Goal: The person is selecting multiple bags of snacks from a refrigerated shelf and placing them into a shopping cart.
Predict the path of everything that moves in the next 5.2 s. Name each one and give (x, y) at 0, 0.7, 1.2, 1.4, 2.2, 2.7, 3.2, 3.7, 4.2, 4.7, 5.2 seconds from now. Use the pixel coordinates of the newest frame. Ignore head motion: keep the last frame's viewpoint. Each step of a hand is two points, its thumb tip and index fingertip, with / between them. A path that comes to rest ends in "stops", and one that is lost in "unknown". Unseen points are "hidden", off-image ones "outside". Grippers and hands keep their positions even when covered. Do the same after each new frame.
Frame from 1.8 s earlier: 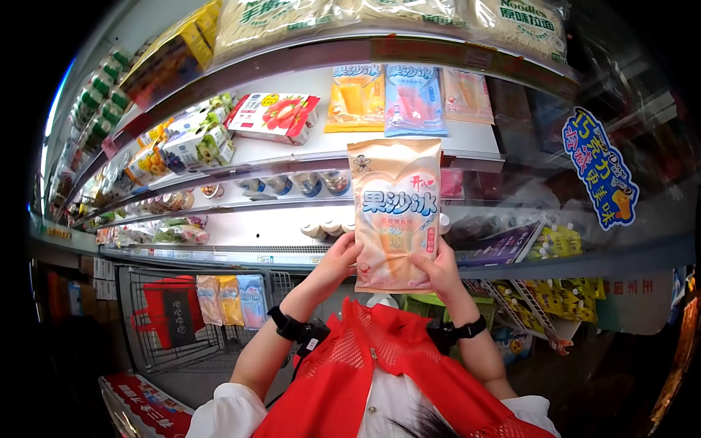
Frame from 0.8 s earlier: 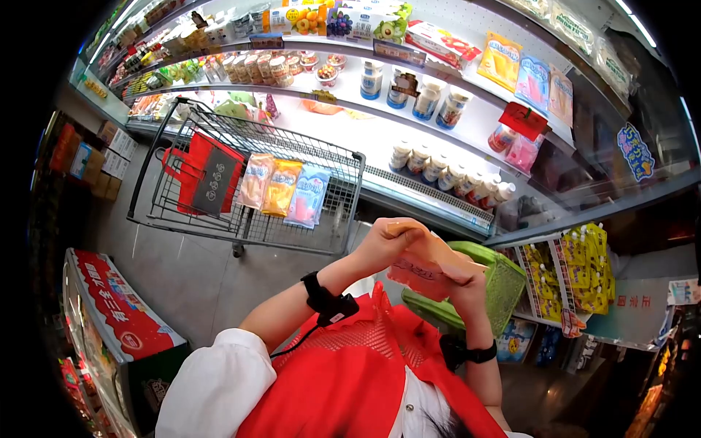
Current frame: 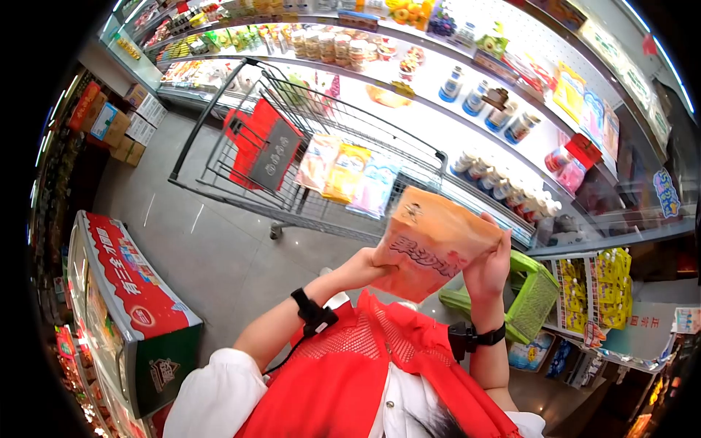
peach fruit-ice snack bag: (432, 245) (309, 179) (328, 152) (331, 149) stops
left hand: (393, 269)/(400, 258) (294, 190)/(300, 195) (310, 173)/(306, 166) (320, 172)/(326, 156) (315, 161)/(319, 153) (306, 159)/(312, 150) (443, 203)/(449, 191) (439, 158)/(437, 146) (519, 123)/(515, 104) (561, 131)/(557, 114) (527, 138)/(518, 123)
right hand: (510, 227)/(481, 210) (320, 186)/(318, 193) (331, 175)/(341, 160) (332, 168)/(337, 148) (365, 160)/(373, 147) (381, 333)/(389, 337) (457, 380)/(454, 380) (589, 291)/(591, 287) (578, 248)/(586, 244) (616, 143)/(619, 141) (604, 115)/(600, 118)

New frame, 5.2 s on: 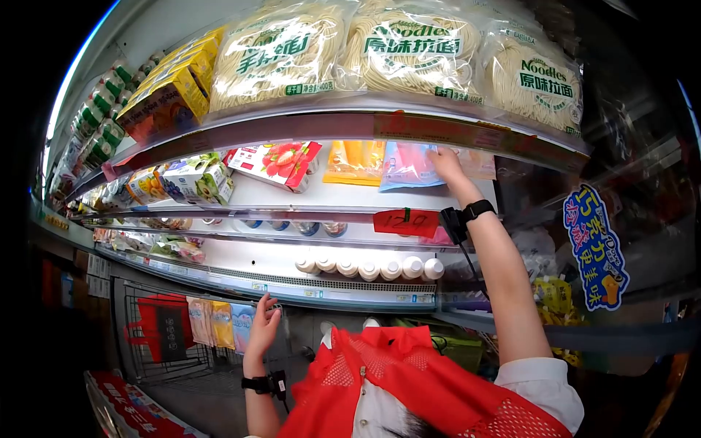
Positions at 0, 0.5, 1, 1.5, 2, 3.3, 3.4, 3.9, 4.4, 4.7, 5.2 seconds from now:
blue fruit-ice snack bag: (411, 162) (363, 268) (292, 394) outside outside (202, 420) (200, 403) (244, 332) (251, 327) (253, 327) (242, 325)
left hand: (279, 308)/(269, 289) (330, 285)/(344, 273) (289, 373)/(285, 358) (298, 434)/(300, 422) outside (198, 419)/(203, 414) (196, 402)/(201, 398) (239, 340)/(239, 330) (249, 341)/(250, 318) (252, 342)/(255, 315) (240, 343)/(237, 322)
right hand: (427, 145)/(427, 151) (398, 283)/(386, 281) (300, 385)/(300, 367) outside/(316, 428) outside (207, 420)/(207, 415) (207, 403)/(207, 398) (250, 340)/(256, 334) (253, 336)/(251, 314) (255, 336)/(257, 311) (241, 339)/(244, 324)

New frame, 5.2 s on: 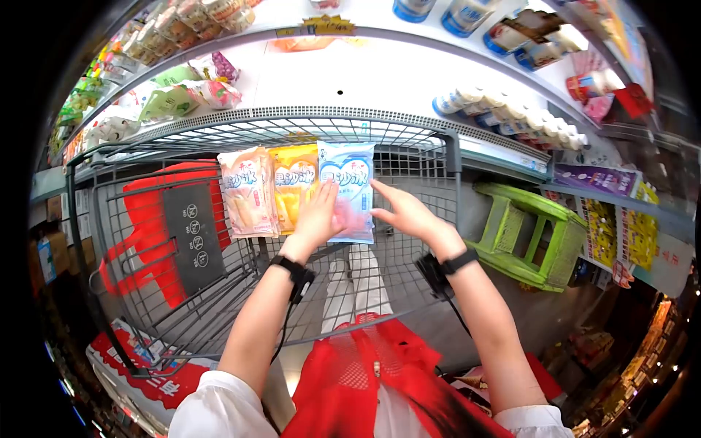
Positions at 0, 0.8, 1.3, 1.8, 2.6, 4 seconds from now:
left hand: (341, 224)/(336, 181) (269, 353)/(255, 321) (520, 328)/(523, 294) (544, 296)/(544, 261) unknown
right hand: (374, 211)/(373, 177) (445, 368)/(443, 371) (524, 370)/(514, 371) (539, 347)/(531, 347) (572, 252)/(564, 258) (694, 175)/(684, 152)

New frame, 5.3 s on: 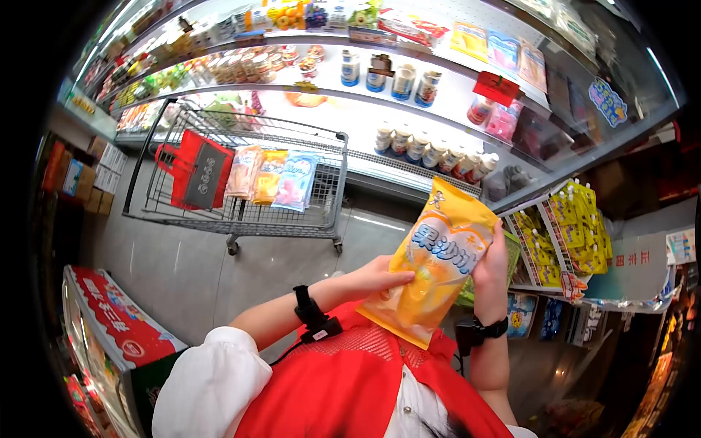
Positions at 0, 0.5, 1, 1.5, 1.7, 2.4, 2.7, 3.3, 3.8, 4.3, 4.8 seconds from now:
yellow fruit-ice snack bag: (434, 261) (253, 281) (202, 244) (267, 169) (270, 167) (275, 162) (277, 162) stops
left hand: (413, 273)/(419, 268) (249, 291)/(262, 286) (196, 258)/(208, 259) (197, 169)/(212, 172) (212, 170)/(224, 173) (233, 166)/(242, 170) (245, 161)/(253, 164) (281, 164)/(280, 157) (282, 184)/(287, 159) (277, 176)/(283, 164) (274, 177)/(280, 164)
right hand: (498, 219)/(479, 212) (276, 272)/(274, 266) (226, 243)/(228, 237) (277, 178)/(281, 170) (278, 180)/(284, 173) (278, 178)/(286, 158) (283, 183)/(281, 165) (294, 168)/(296, 166) (283, 172)/(292, 158) (280, 175)/(285, 161) (275, 176)/(281, 162)

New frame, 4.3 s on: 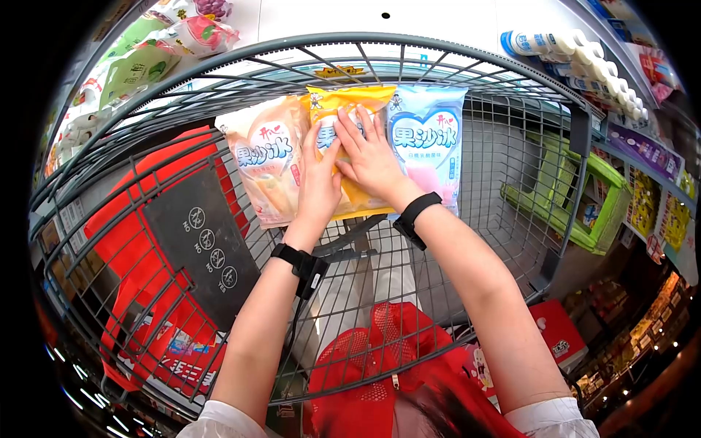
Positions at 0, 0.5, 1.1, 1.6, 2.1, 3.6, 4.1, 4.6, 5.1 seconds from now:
yellow fruit-ice snack bag: (350, 151) (352, 150) (346, 146) (345, 156) (326, 161) stops
left hand: (336, 168)/(340, 136) (330, 176)/(333, 143) (350, 192)/(336, 135) (343, 172)/(339, 135) (312, 253)/(302, 217) (647, 296)/(659, 254) unknown
right hand: (339, 161)/(336, 122) (330, 169)/(328, 130) (336, 146)/(337, 112) (343, 156)/(363, 122) (434, 244)/(430, 229) (570, 313)/(559, 313) unknown

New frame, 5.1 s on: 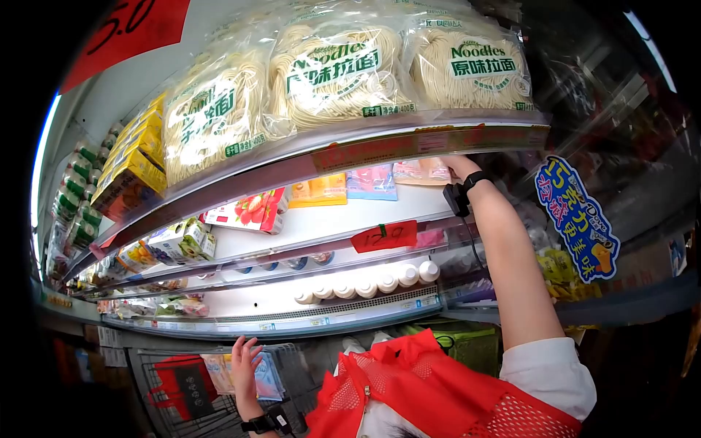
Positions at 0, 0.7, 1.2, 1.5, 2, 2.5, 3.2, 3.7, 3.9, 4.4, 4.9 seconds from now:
peach fruit-ice snack bag: (423, 169) (367, 323) outside outside outside outside outside (217, 407) (215, 387) (224, 375) (228, 366)
left hand: (244, 342)/(243, 332) (320, 330)/(329, 318) (333, 432)/(336, 423) outside outside outside outside (214, 416)/(218, 414) (213, 400)/(213, 396) (230, 388)/(223, 374) (230, 377)/(230, 369)
right hand: (440, 140)/(442, 142) (382, 338)/(383, 313) (358, 425)/(356, 411) outside outside outside outside (220, 411)/(221, 406) (218, 394)/(220, 388) (230, 383)/(219, 371) (223, 377)/(224, 360)

